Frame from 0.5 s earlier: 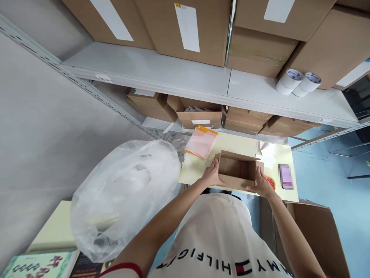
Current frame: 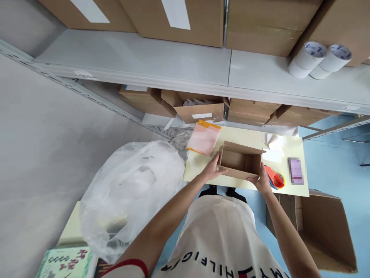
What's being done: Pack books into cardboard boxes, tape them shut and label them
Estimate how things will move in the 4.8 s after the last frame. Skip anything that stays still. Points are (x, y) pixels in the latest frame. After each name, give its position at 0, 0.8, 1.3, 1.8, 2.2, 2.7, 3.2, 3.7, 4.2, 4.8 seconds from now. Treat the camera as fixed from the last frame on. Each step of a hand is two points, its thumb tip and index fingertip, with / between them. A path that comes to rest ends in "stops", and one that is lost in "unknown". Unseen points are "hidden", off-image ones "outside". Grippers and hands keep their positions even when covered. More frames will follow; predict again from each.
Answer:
small open cardboard box: (241, 161) (239, 162) (240, 166) (240, 166) (240, 166) (236, 162) (241, 163) (240, 164) (240, 163) (248, 166)
pink and orange wrapped book: (204, 137) (201, 136) (212, 131) (247, 155) (242, 159) (236, 151) (235, 155) (233, 155) (232, 154) (244, 162)
left hand: (225, 169)/(219, 151) (191, 144)/(189, 139) (198, 151)/(192, 142) (247, 163)/(246, 159) (251, 179)/(259, 163) (228, 176)/(228, 168) (227, 170)/(224, 168) (227, 167)/(222, 153) (221, 160)/(221, 149) (224, 158)/(219, 142)
right hand: (248, 175)/(261, 161) (245, 177)/(261, 161) (244, 167)/(250, 146) (259, 164)/(260, 154) (249, 175)/(250, 156) (247, 162)/(243, 153) (248, 164)/(245, 159) (243, 168)/(242, 157) (229, 154)/(232, 150) (233, 160)/(236, 154)

